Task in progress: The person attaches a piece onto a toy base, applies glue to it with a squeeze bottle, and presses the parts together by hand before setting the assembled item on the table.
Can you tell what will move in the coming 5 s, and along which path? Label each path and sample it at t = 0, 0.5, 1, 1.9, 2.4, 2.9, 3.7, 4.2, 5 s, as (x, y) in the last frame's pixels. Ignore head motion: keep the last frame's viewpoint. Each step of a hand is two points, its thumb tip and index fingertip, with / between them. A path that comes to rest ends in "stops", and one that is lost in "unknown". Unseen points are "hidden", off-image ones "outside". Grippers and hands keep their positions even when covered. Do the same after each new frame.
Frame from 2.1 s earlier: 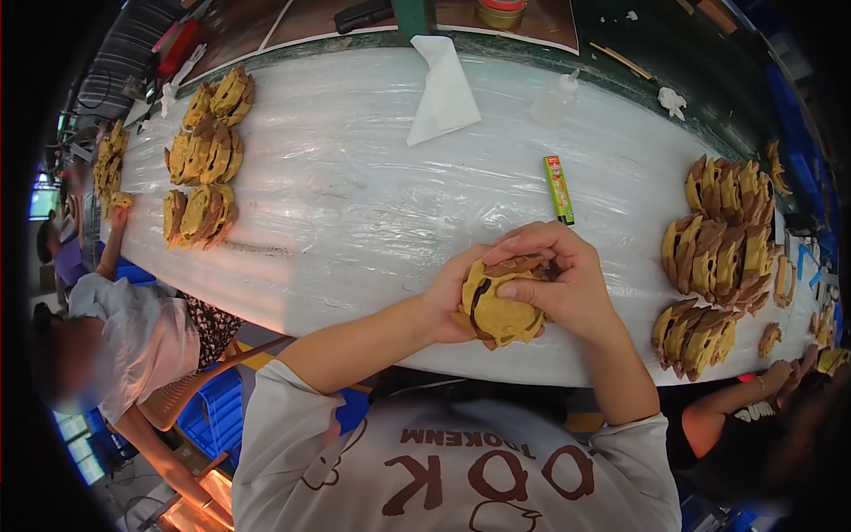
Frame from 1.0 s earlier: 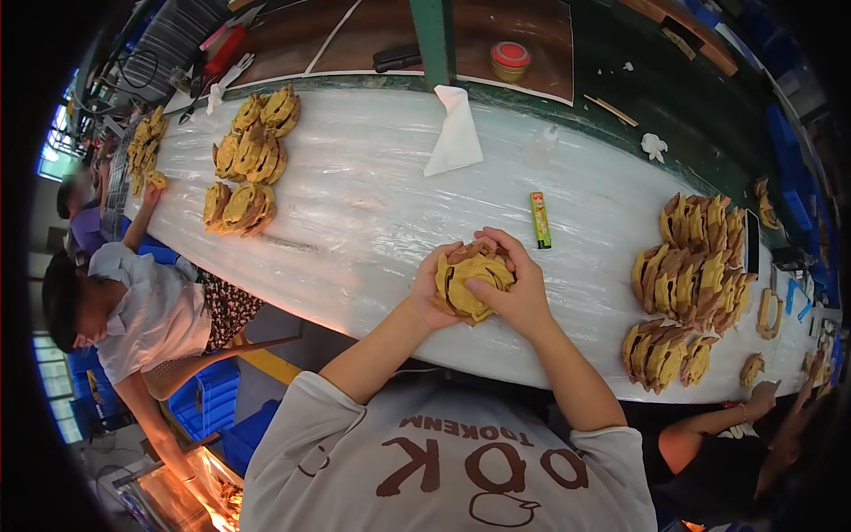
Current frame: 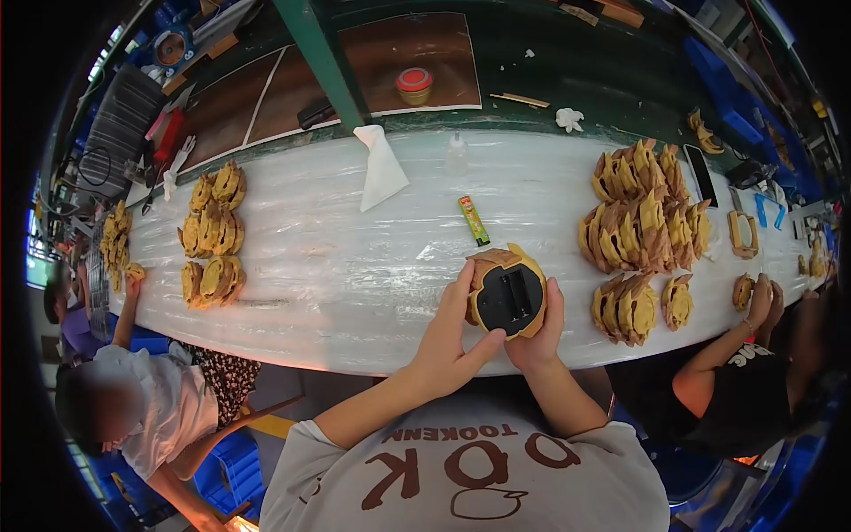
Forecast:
yellow and brown toy base with black underside: (508, 294) (485, 304) (450, 310) (448, 304) stops
clear plastic glue squeeze bottle: (456, 153) (456, 153) (453, 155) (525, 271) (520, 277) (514, 275) stops
left hand: (498, 335)/(470, 262) (486, 312)/(462, 259) (450, 310)/(442, 275) stops
right hand: (551, 279)/(511, 264) (525, 293)/(502, 287) (445, 171)/(469, 138) (553, 263)/(529, 255) (546, 268)/(529, 260) (541, 267)/(525, 259) (539, 267)/(528, 259) (530, 265)/(517, 261) (542, 268)/(527, 261)

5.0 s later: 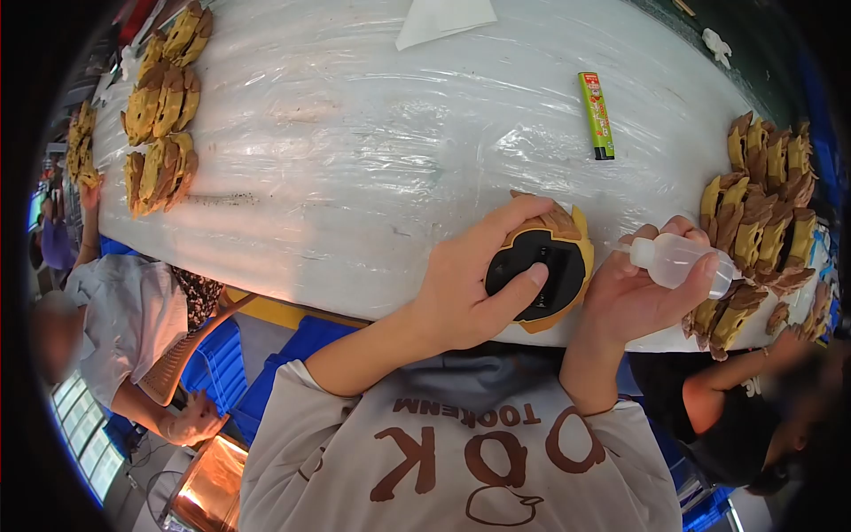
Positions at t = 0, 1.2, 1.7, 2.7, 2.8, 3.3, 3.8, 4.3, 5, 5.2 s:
yellow and brown toy base with black underside: (540, 266) (497, 382) (538, 375) (542, 377) (542, 376) (541, 375) (540, 377) (534, 368) (554, 379) (553, 378)
clear plastic glue squeeze bottle: (681, 263) (644, 60) hidden hidden hidden hidden hidden hidden hidden hidden
left hand: (535, 269)/(540, 202) (500, 396)/(496, 340) (537, 397)/(534, 334) (534, 396)/(535, 339) (535, 395)/(536, 336) (535, 394)/(534, 333) (535, 392)/(539, 334) (530, 379)/(530, 334) (554, 391)/(550, 338) (557, 383)/(551, 341)
right hand: (716, 268)/(691, 236) (575, 389)/(574, 393) (560, 367)/(564, 342) (572, 358)/(572, 339) (572, 357)/(572, 338) (575, 359)/(569, 340) (574, 357)/(568, 338) (562, 352)/(566, 329) (578, 371)/(580, 340) (578, 367)/(577, 338)

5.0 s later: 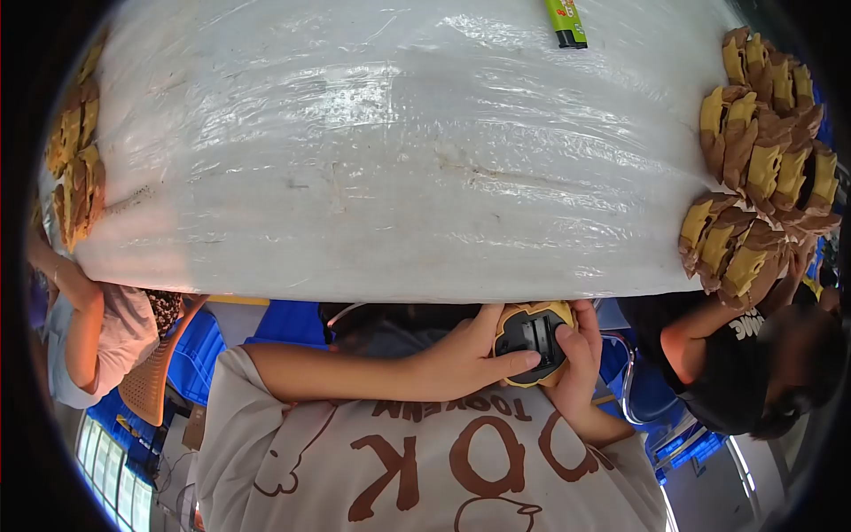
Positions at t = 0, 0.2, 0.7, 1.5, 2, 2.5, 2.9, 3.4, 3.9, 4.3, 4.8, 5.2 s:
left hand: (536, 359)/(525, 289) (539, 350)/(527, 293) (532, 352)/(539, 304) (539, 348)/(545, 298) (540, 349)/(543, 296) unknown

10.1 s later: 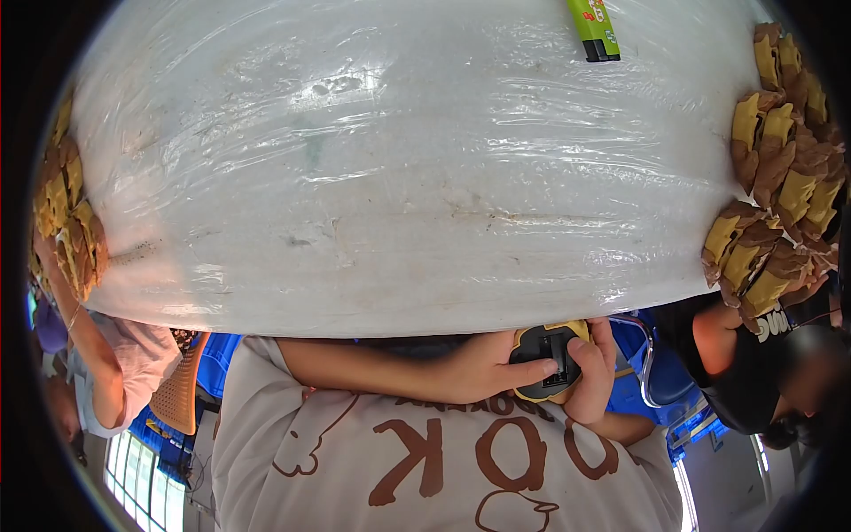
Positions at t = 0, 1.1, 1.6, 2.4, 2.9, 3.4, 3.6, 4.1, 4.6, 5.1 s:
yellow and brown toy base with black underside: (548, 359) (548, 359) (548, 358) (548, 358) (548, 358) (548, 358) (548, 358) (548, 358) (530, 344) (526, 375)
left hand: (553, 369)/(563, 318) (550, 367)/(561, 317) (548, 369)/(562, 315) (553, 367)/(562, 319) (552, 368)/(561, 317) (552, 368)/(563, 317) (552, 367)/(564, 316) (552, 367)/(564, 318) (526, 323)/(536, 299) (519, 403)/(526, 333)

